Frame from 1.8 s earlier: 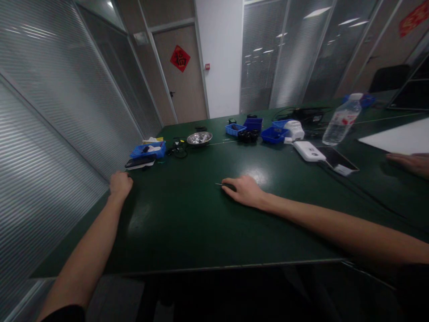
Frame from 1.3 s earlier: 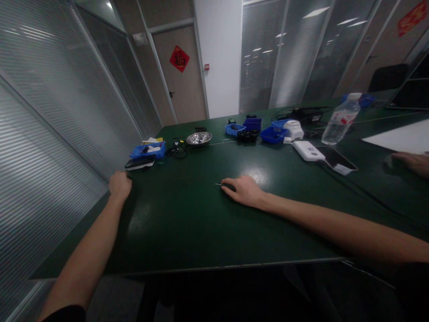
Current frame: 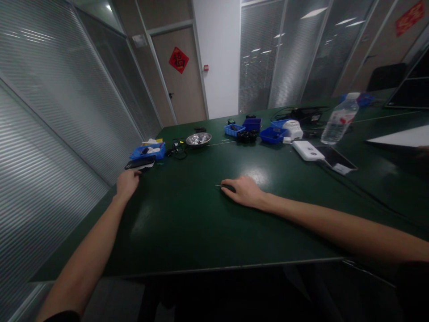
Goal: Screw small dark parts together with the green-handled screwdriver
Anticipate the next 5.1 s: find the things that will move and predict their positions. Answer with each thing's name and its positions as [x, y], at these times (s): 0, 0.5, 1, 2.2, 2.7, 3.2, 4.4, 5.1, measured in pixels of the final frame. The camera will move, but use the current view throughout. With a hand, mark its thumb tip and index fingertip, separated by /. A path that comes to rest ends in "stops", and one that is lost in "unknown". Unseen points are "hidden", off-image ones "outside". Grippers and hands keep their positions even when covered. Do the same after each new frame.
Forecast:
small black part: [139, 174] [204, 190] [206, 191] stops
left hand: [140, 177]/[142, 174] [209, 194]/[214, 183] [207, 193]/[212, 190] stops
right hand: [224, 190]/[222, 185] [222, 194]/[218, 188] [224, 194]/[218, 190] [221, 196]/[216, 192] [221, 197]/[215, 192] [221, 197]/[215, 192] [220, 197]/[216, 190] [220, 194]/[220, 188]

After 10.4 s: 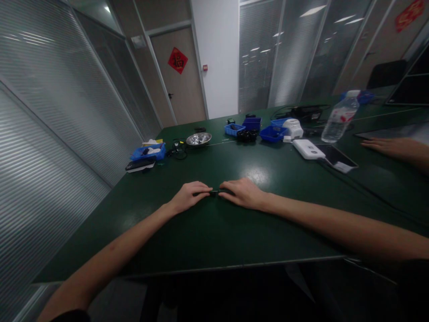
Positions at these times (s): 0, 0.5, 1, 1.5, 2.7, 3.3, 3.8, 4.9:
small black part: [209, 193] [210, 194] [211, 195] [210, 194] [207, 190] [198, 185] [154, 174] [127, 178]
left hand: [207, 196]/[214, 191] [207, 197]/[215, 191] [208, 198]/[217, 191] [209, 198]/[218, 181] [207, 194]/[215, 180] [198, 188]/[200, 184] [157, 176]/[156, 174] [130, 179]/[128, 181]

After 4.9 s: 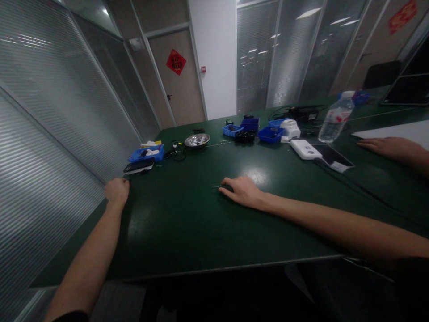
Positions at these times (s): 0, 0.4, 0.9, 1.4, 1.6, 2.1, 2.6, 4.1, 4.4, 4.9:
small black part: [125, 180] [149, 176] [205, 191] [205, 192] [205, 192] [206, 194] [208, 196] [203, 191] stops
left hand: [128, 181]/[126, 183] [151, 178]/[150, 177] [202, 195]/[210, 191] [201, 195]/[209, 192] [201, 195]/[210, 191] [202, 196]/[210, 192] [204, 199]/[214, 193] [205, 195]/[210, 192] stops

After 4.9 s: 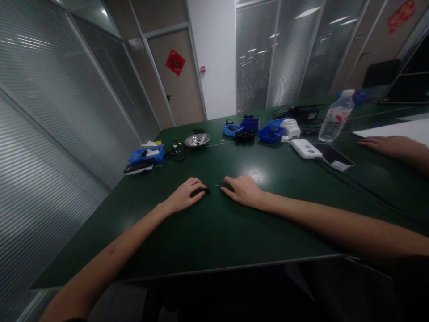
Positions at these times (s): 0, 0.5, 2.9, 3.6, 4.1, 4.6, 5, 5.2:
small black part: [202, 191] [202, 191] [120, 189] [111, 187] [115, 186] stops
left hand: [204, 194]/[209, 190] [204, 194]/[209, 190] [120, 188]/[115, 194] [116, 186]/[112, 189] [117, 185]/[114, 189] [116, 186]/[115, 185] stops

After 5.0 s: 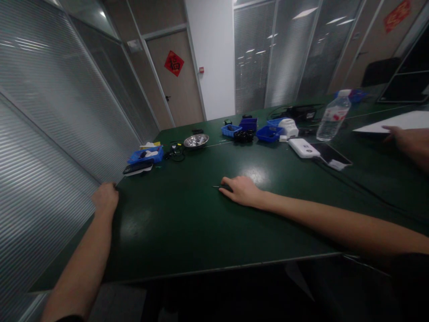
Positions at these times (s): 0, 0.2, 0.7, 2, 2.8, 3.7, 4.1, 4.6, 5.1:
small black part: [116, 186] [117, 186] [117, 187] [117, 186] [117, 185] [167, 189] [197, 191] [204, 195] [204, 195]
left hand: [115, 190]/[116, 187] [115, 189]/[116, 187] [115, 188]/[115, 186] [116, 187]/[116, 188] [117, 187]/[116, 185] [140, 187]/[140, 186] [195, 191]/[199, 189] [202, 196]/[208, 194] [202, 197]/[209, 195]

